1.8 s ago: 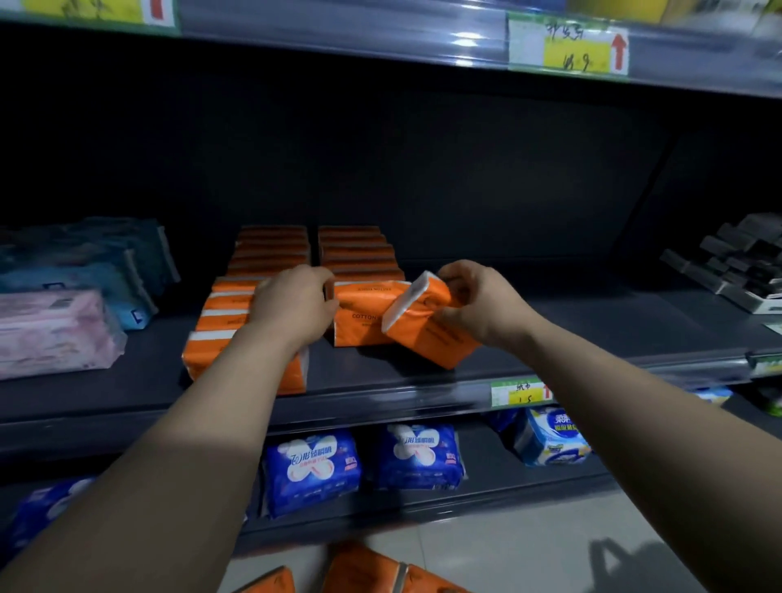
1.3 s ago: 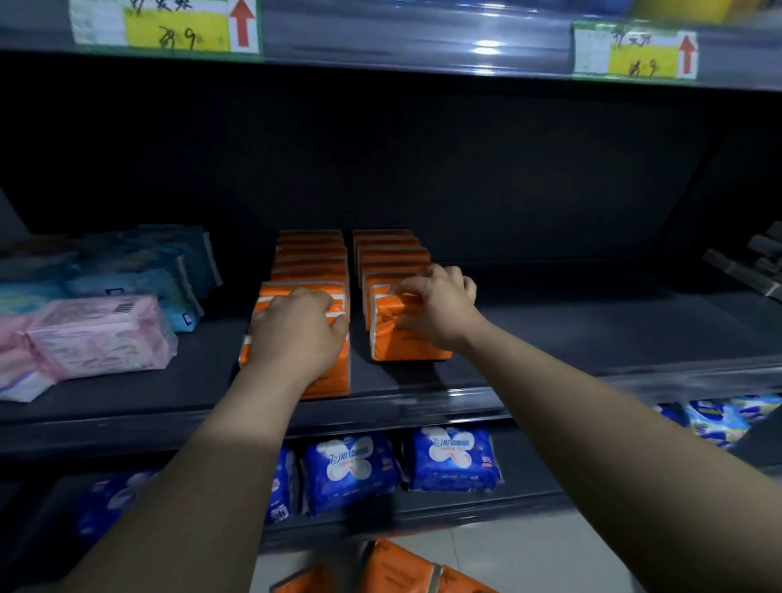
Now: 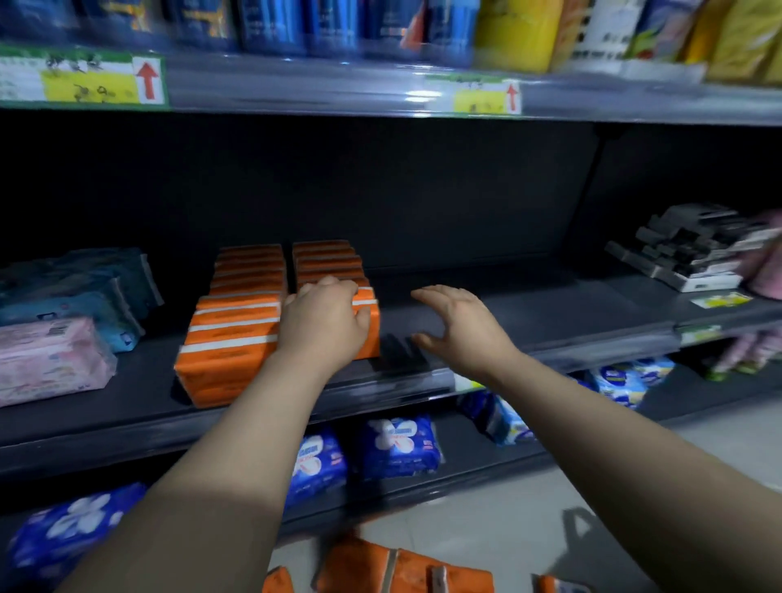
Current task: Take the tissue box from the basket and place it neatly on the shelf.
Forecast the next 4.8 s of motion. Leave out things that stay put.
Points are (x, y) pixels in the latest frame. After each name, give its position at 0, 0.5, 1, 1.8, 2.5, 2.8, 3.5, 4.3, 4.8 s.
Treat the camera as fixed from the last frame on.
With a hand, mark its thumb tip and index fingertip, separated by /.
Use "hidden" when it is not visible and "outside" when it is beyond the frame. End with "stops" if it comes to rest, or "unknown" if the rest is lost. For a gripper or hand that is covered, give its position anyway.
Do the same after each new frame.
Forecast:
orange tissue pack: hidden hidden outside outside outside outside (598, 346) (344, 340) (343, 346)
orange tissue pack: hidden hidden outside outside outside outside (713, 410) (468, 317) (449, 319)
left hand: (366, 305)/(356, 289) (645, 391)/(626, 375) outside outside outside outside/(781, 452) (575, 355)/(533, 283) (360, 340)/(348, 310) (334, 348)/(341, 314)
right hand: (413, 333)/(413, 289) (754, 465)/(741, 418) outside outside outside outside (713, 384)/(728, 369) (480, 279)/(493, 268) (457, 282)/(470, 271)

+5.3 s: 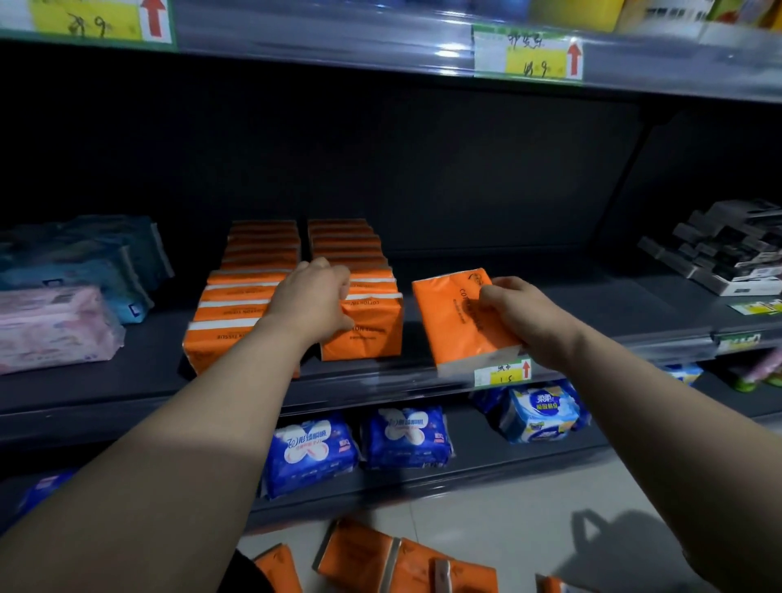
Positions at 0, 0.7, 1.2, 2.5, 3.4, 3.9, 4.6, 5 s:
orange tissue pack: (363, 326) (330, 315) hidden hidden hidden hidden hidden hidden
orange tissue pack: (464, 320) (374, 336) (353, 338) (365, 342) stops
left hand: (354, 322)/(345, 299) (301, 303)/(297, 273) (291, 303)/(282, 286) (506, 328)/(500, 296) outside outside outside outside
right hand: (472, 293)/(478, 288) (383, 338)/(365, 312) (359, 320)/(338, 300) (568, 359)/(573, 300) outside outside outside outside

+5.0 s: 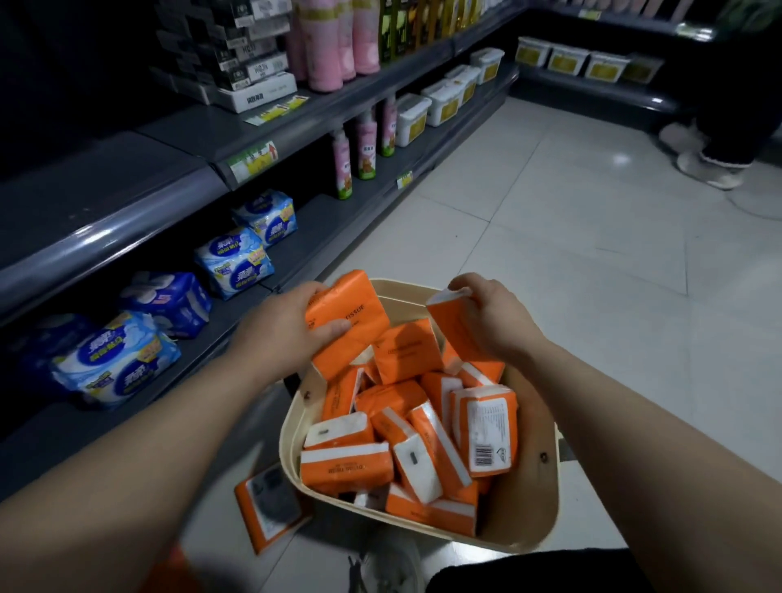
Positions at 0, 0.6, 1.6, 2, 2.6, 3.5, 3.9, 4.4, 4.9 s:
orange tissue pack: (347, 320) outside outside outside outside outside stops
orange tissue pack: (459, 323) (228, 313) outside outside outside outside outside outside outside
left hand: (351, 320)/(331, 287) outside outside outside outside outside outside outside outside
right hand: (466, 298)/(452, 285) (174, 247)/(215, 278) outside outside outside outside outside outside outside

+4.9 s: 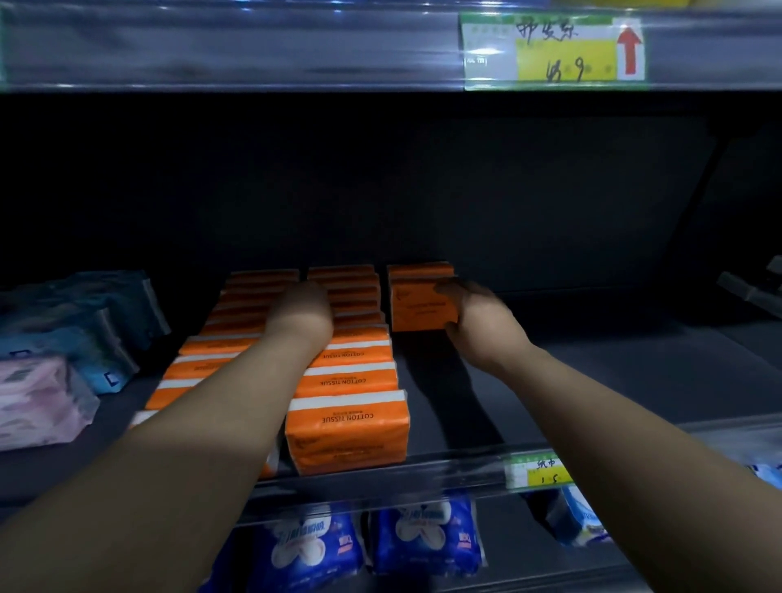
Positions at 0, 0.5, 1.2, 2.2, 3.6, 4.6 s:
orange tissue pack: (423, 304) (423, 304) (425, 286) stops
orange tissue pack: hidden hidden hidden outside outside (466, 327)
orange tissue pack: hidden hidden hidden outside outside (604, 353)
left hand: (318, 304)/(317, 305) (320, 305)/(322, 295) (455, 376)/(436, 356) outside outside (462, 319)/(451, 287)
right hand: (454, 320)/(437, 288) (459, 324)/(438, 292) (572, 395)/(549, 334) outside outside (589, 341)/(613, 316)

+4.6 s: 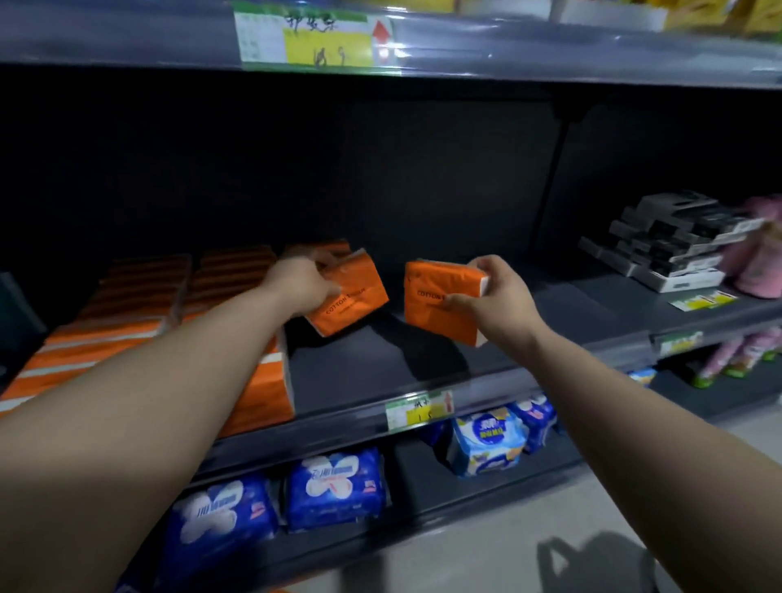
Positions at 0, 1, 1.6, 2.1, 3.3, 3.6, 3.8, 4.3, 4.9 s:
orange tissue pack: (347, 293) (322, 281) (323, 271) stops
orange tissue pack: (445, 301) (354, 305) (329, 302) (327, 287) stops
orange tissue pack: hidden hidden hidden hidden outside outside outside outside (537, 454)
orange tissue pack: outside outside outside outside outside outside outside outside (659, 446)
left hand: (344, 287)/(335, 259) (298, 273)/(306, 252) (298, 268)/(297, 257) (401, 336)/(397, 313) outside outside outside (668, 565)/(645, 504) (482, 374)/(459, 350)
right hand: (445, 295)/(465, 273) (362, 306)/(368, 277) (343, 302)/(353, 266) (464, 360)/(460, 319) outside outside outside outside (680, 404)/(681, 392)

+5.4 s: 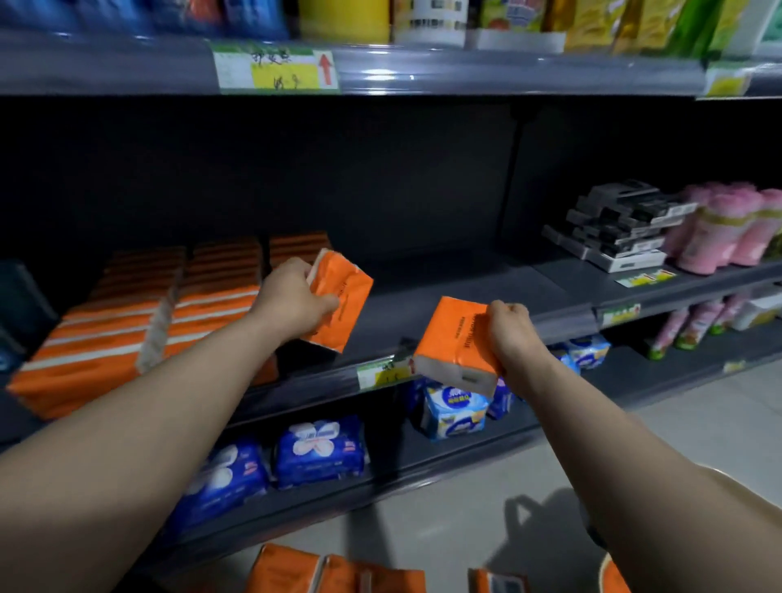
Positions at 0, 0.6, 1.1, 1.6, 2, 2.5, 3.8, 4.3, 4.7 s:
orange tissue pack: (337, 300) (311, 289) (302, 290) (258, 271) (258, 271) (258, 271) hidden hidden hidden
orange tissue pack: (461, 344) (399, 314) (384, 304) (297, 300) (296, 304) (309, 302) hidden hidden hidden
orange tissue pack: hidden hidden hidden hidden hidden hidden outside outside (695, 560)
left hand: (335, 299)/(313, 275) (295, 286)/(306, 265) (289, 277)/(277, 271) (241, 297)/(224, 279) (245, 301)/(232, 291) (288, 297)/(275, 286) outside outside (717, 569)/(701, 542)
right hand: (491, 303)/(490, 310) (399, 305)/(431, 291) (384, 298)/(406, 284) (305, 305)/(302, 274) (308, 296)/(299, 272) (356, 312)/(360, 269) outside outside outside

